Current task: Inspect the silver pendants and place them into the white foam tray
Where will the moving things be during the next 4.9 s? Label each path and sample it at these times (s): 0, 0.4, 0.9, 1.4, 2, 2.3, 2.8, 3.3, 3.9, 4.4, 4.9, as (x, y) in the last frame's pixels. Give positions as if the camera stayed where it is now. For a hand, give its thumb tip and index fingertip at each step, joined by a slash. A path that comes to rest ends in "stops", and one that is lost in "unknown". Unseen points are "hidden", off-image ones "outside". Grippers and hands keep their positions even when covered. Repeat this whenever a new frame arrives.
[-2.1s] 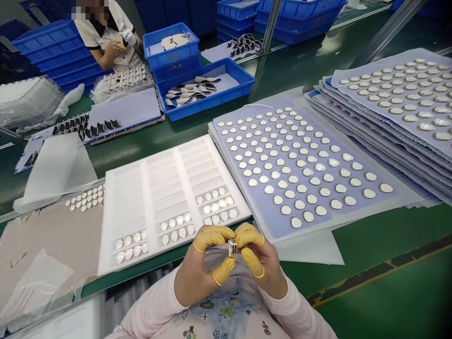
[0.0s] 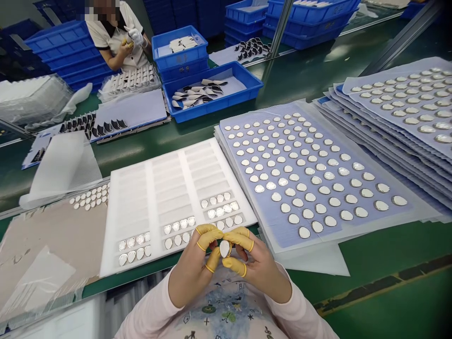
oval metal pendant: (225, 249) (221, 246) (214, 255) (208, 255) (201, 229) (187, 207) stops
oval metal pendant: (229, 249) (224, 246) (232, 256) (220, 273) (240, 264) (235, 261) (236, 260) (235, 255) (229, 258) (223, 254) (206, 236)
left hand: (216, 247)/(225, 237) (223, 252)/(221, 242) (208, 260)/(219, 247) (204, 254)/(215, 242) (197, 229)/(203, 221) (186, 210)/(187, 207) (180, 212)/(186, 212) (220, 246)/(225, 249) (221, 252)/(224, 260) (224, 242)/(223, 260) (202, 227)/(202, 237)
right hand: (225, 260)/(222, 238) (225, 251)/(216, 237) (239, 271)/(228, 245) (227, 295)/(213, 254) (243, 281)/(235, 248) (237, 274)/(230, 245) (239, 273)/(230, 247) (239, 269)/(234, 242) (234, 271)/(229, 244) (227, 266)/(224, 242) (223, 257)/(217, 236)

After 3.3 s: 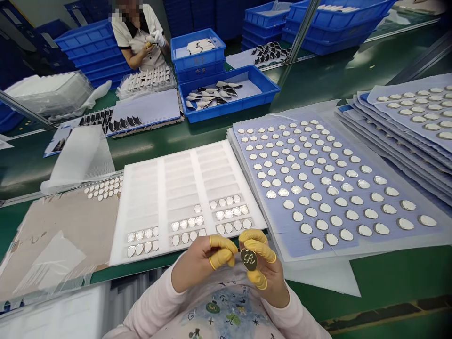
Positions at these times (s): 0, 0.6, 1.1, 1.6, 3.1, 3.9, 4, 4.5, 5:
oval metal pendant: (249, 259) (242, 261) (235, 256) (216, 237) (192, 210) stops
oval metal pendant: (271, 194) (271, 194) (271, 194) (271, 194) (271, 194) (272, 195) (272, 195) (280, 220) (247, 249)
oval metal pendant: (297, 216) (297, 216) (297, 216) (297, 216) (297, 216) (296, 217) (296, 217) (287, 226) (248, 248)
left hand: (230, 248)/(234, 252) (232, 254)/(233, 263) (236, 244)/(232, 263) (211, 227)/(210, 237) (187, 212)/(198, 206) (264, 198)/(267, 199) (262, 198)/(267, 199) (270, 220)/(272, 226) (243, 260)/(243, 258)
right hand: (250, 274)/(246, 246) (245, 274)/(241, 247) (238, 269)/(235, 245) (232, 259)/(228, 238) (253, 247)/(249, 233) (296, 222)/(295, 222) (297, 220)/(295, 224) (287, 236)/(281, 236) (251, 257)/(246, 259)

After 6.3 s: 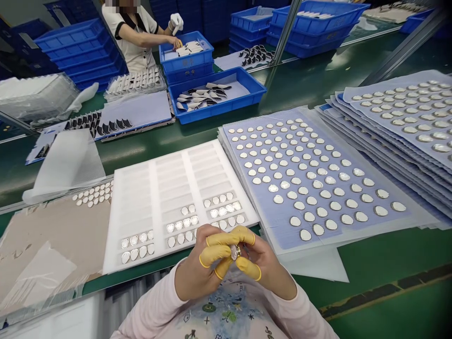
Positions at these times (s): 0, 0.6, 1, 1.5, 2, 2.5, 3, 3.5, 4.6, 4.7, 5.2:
oval metal pendant: (234, 252) (227, 249) (225, 247) (223, 246) (220, 250) (215, 247) (214, 243) (213, 244) (205, 241) (204, 241) (173, 218)
oval metal pendant: (238, 251) (230, 249) (228, 248) (227, 247) (237, 247) (237, 243) (237, 245) (227, 246) (222, 268) (227, 264) (224, 246)
left hand: (227, 255)/(233, 252) (225, 241)/(223, 254) (226, 248)/(229, 246) (224, 248)/(230, 244) (216, 261)/(225, 243) (213, 261)/(217, 240) (212, 255)/(216, 236) (215, 256)/(217, 237) (207, 251)/(208, 232) (206, 250)/(208, 232) (176, 220)/(177, 212)
right hand: (234, 257)/(230, 247) (231, 251)/(222, 240) (231, 248)/(218, 240) (226, 251)/(220, 243) (239, 257)/(241, 244) (238, 253)/(241, 241) (237, 255)/(240, 242) (226, 257)/(231, 245) (227, 277)/(226, 261) (230, 272)/(230, 257) (229, 255)/(229, 242)

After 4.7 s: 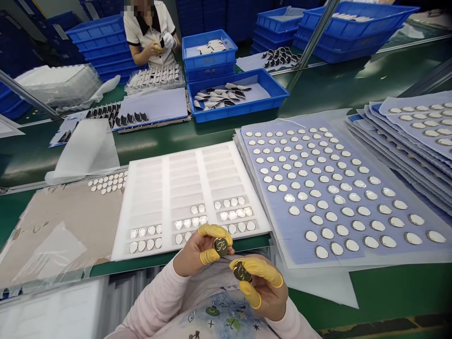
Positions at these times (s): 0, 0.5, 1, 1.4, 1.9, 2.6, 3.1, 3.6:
oval metal pendant: (221, 246) (183, 216) (185, 213) stops
oval metal pendant: (242, 272) (237, 253) (238, 251) (236, 252) (235, 254) (227, 246) (176, 211) (180, 212)
left hand: (218, 254)/(222, 236) (185, 217)/(186, 210) (182, 212)/(184, 215) (213, 231)/(218, 235) (234, 247)/(228, 254) (224, 234)/(218, 244) (175, 209)/(175, 215) (177, 209)/(177, 215)
right hand: (241, 281)/(243, 265) (239, 261)/(242, 249) (240, 260)/(241, 248) (236, 261)/(239, 250) (232, 264)/(238, 247) (240, 243)/(239, 261) (244, 242)/(242, 258) (243, 242)/(240, 255)

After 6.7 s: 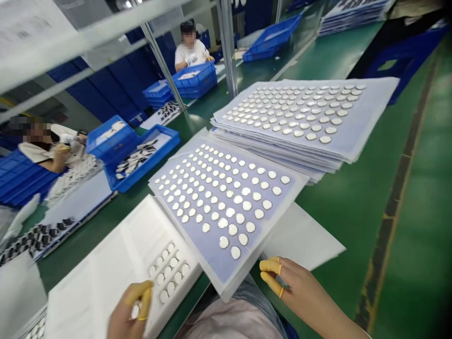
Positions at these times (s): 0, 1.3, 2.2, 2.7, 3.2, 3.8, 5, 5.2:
oval metal pendant: (224, 242) (154, 305) outside outside outside outside outside outside
oval metal pendant: (236, 252) (182, 288) outside outside outside outside outside outside
left hand: (142, 294)/(148, 286) (153, 311)/(158, 317) outside outside outside/(110, 315) outside outside/(109, 338) outside/(110, 338)
right hand: (266, 270)/(261, 274) (190, 291)/(185, 308) outside outside outside/(112, 338) outside (109, 336)/outside (109, 338)/outside

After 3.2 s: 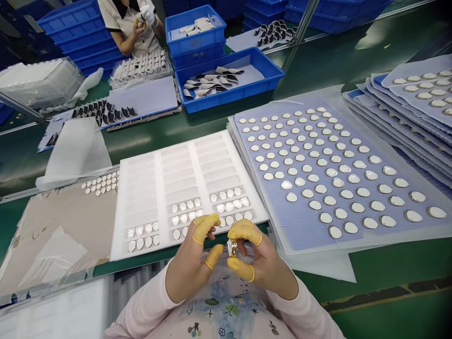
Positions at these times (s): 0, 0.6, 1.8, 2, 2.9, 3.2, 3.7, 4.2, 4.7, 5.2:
oval metal pendant: (230, 248) (217, 252) (218, 252) (220, 253) (217, 248) (212, 248) (210, 249) (209, 247) (207, 239) (152, 218)
oval metal pendant: (234, 249) (222, 252) (223, 252) (225, 252) (221, 249) (226, 251) (227, 250) (231, 247) (213, 261) (217, 250)
left hand: (218, 245)/(221, 222) (224, 261)/(225, 246) (222, 262)/(226, 240) (221, 258)/(229, 241) (219, 258)/(217, 242) (207, 257)/(216, 240) (201, 255)/(214, 244) (203, 250)/(213, 243) (205, 249)/(213, 237) (156, 217)/(156, 209)
right hand: (228, 257)/(229, 242) (224, 252)/(218, 244) (225, 238)/(227, 261) (228, 241)/(228, 259) (220, 255)/(213, 237) (228, 268)/(221, 244) (232, 272)/(225, 242) (236, 261)/(227, 236) (215, 277)/(205, 257) (219, 259)/(211, 240)

